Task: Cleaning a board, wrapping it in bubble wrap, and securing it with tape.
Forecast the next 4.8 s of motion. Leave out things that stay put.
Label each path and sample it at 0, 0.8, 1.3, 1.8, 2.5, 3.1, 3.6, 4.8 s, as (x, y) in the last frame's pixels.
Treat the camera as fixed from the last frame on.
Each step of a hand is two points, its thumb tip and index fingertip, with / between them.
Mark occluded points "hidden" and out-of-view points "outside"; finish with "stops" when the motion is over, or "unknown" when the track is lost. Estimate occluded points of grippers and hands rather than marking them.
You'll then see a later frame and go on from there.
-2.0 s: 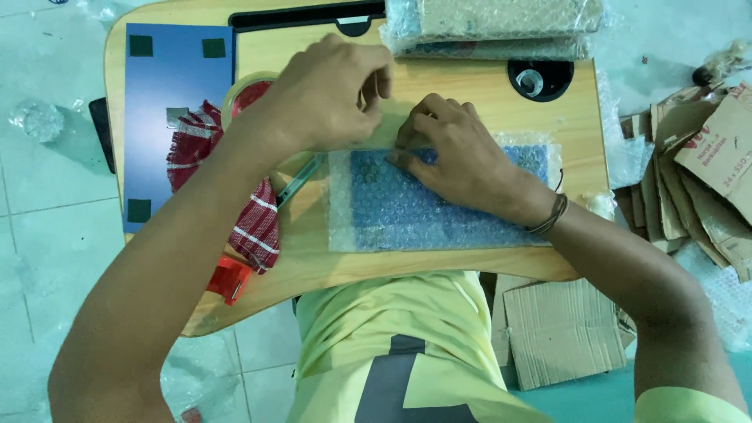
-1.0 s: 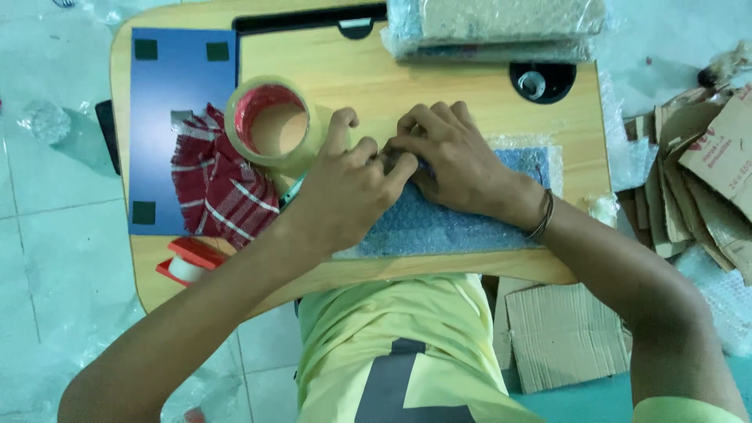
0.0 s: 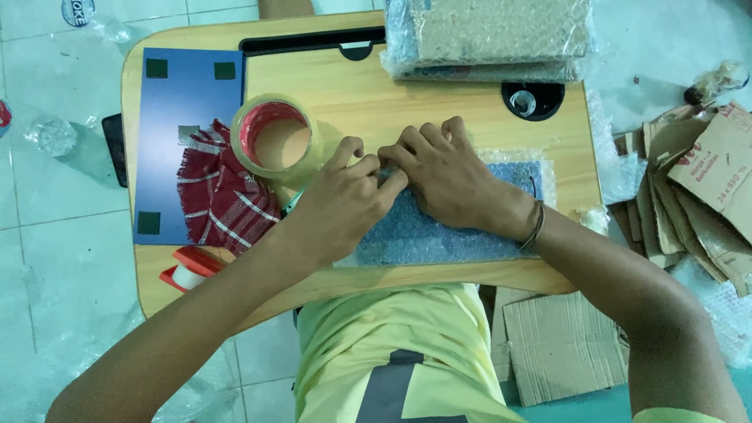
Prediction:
blue board in bubble wrap: (444, 211) (440, 210) (444, 209) (445, 211) (451, 218) (450, 216) (433, 212) (420, 210)
red tape dispenser: (195, 270) (195, 270) (195, 270) (195, 270) (195, 270) (195, 270) (195, 270) (279, 244)
left hand: (360, 184)/(392, 172) (350, 174)/(367, 162) (363, 199)/(363, 166) (356, 182)/(367, 169) (353, 176)/(366, 164) (356, 183)/(360, 162) (353, 198)/(344, 173) (278, 253)/(278, 213)
right hand: (403, 171)/(389, 156) (383, 195)/(386, 167) (390, 236)/(391, 163) (404, 231)/(400, 169) (396, 215)/(412, 162) (403, 213)/(410, 153) (436, 200)/(434, 151) (319, 267)/(322, 215)

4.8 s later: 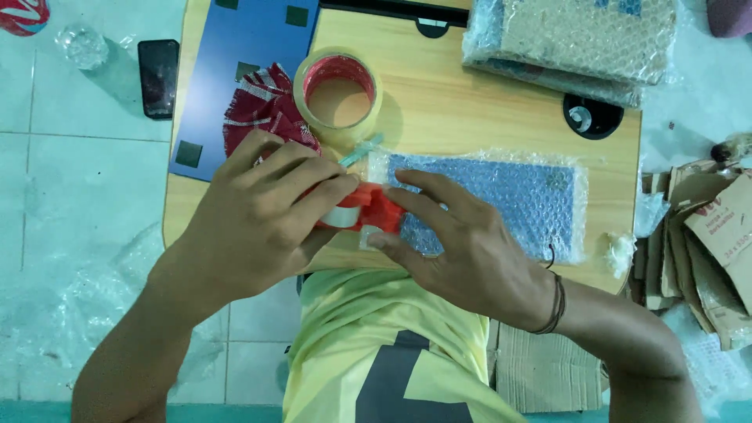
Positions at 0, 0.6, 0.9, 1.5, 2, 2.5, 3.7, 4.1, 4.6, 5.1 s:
red tape dispenser: (357, 209) (373, 202) (384, 203) (386, 198) (389, 206) (386, 212) (304, 222) stops
small piece of clear tape: hidden hidden hidden hidden hidden hidden (490, 262) (497, 277) (500, 205) (502, 143)
left hand: (333, 220)/(351, 179) (341, 223)/(359, 175) (346, 230)/(373, 179) (334, 219)/(377, 168) (338, 225)/(378, 176) (345, 233)/(374, 183) (251, 272)/(242, 202) (477, 279)/(508, 279) (449, 240)/(464, 236) (501, 143)/(497, 141)
right hand: (376, 243)/(389, 192) (424, 243)/(440, 253) (439, 250)/(451, 251) (433, 240)/(456, 244) (431, 240)/(450, 241) (427, 239)/(444, 239) (509, 272)/(527, 192) (510, 285)/(509, 211) (504, 231)/(514, 180) (488, 206)/(503, 178)

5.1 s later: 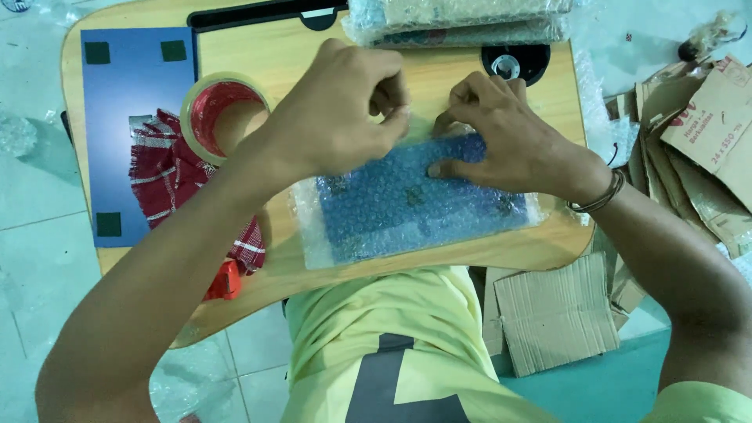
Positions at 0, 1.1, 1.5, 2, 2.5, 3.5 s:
blue board in bubble wrap: (415, 195) (422, 202) (423, 200) (431, 204) (429, 209) (424, 211)
left hand: (401, 114)/(396, 113) (437, 153)/(435, 164) (432, 152)/(444, 161) (436, 160)/(440, 172) (435, 193)/(431, 197) (392, 295)/(413, 257)
right hand: (431, 175)/(443, 139) (451, 171)/(452, 143) (455, 168)/(452, 150) (463, 160)/(446, 140) (472, 158)/(453, 143) (432, 185)/(438, 156)

